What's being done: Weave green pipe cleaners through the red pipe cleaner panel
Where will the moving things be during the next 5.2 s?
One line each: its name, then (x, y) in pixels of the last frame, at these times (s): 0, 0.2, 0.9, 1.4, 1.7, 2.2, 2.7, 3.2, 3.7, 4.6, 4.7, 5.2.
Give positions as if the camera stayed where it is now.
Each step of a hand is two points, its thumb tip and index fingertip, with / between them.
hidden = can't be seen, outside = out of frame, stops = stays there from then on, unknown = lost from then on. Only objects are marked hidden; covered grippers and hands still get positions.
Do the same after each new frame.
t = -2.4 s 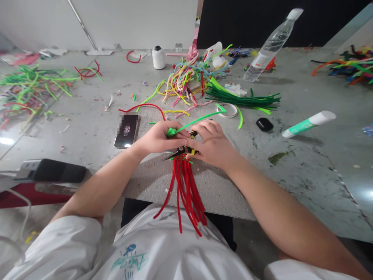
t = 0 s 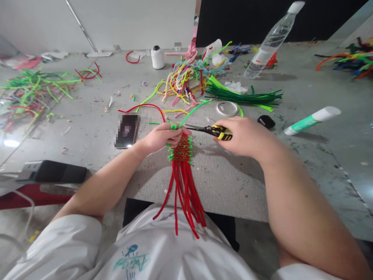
black and yellow scissors: (210, 130) (208, 131) (199, 135) (200, 136) (198, 135) (198, 136) (197, 137) (197, 137) (197, 137) (218, 116) (214, 117) (208, 120)
bunch of short green pipe cleaner pieces: (174, 128) (175, 129) (183, 139) (177, 137) (177, 138) (179, 139) (179, 139) (179, 138) (179, 138) (172, 124) stops
long green pipe cleaner: (194, 110) (201, 111) (204, 113) (206, 114) (207, 112) (197, 111) (202, 111) (202, 114) (203, 115) (206, 121) (205, 121) (205, 124)
left hand: (186, 133)/(182, 139) (182, 135)/(187, 143) (194, 146)/(197, 153) (186, 139)/(191, 147) (185, 137)/(190, 142) (187, 140)/(188, 145) (186, 139)/(189, 145) (186, 139)/(188, 145) (186, 138)/(188, 144) (181, 129)/(177, 130) (179, 127)/(178, 128) (178, 123)/(180, 128)
right hand: (213, 137)/(210, 132) (207, 138)/(204, 132) (200, 141)/(198, 136) (196, 144)/(198, 140) (194, 143)/(201, 142) (191, 145)/(199, 142) (191, 145)/(200, 143) (193, 144)/(202, 144) (195, 142)/(201, 145) (211, 123)/(213, 122) (213, 126)/(214, 120) (214, 131)/(213, 125)

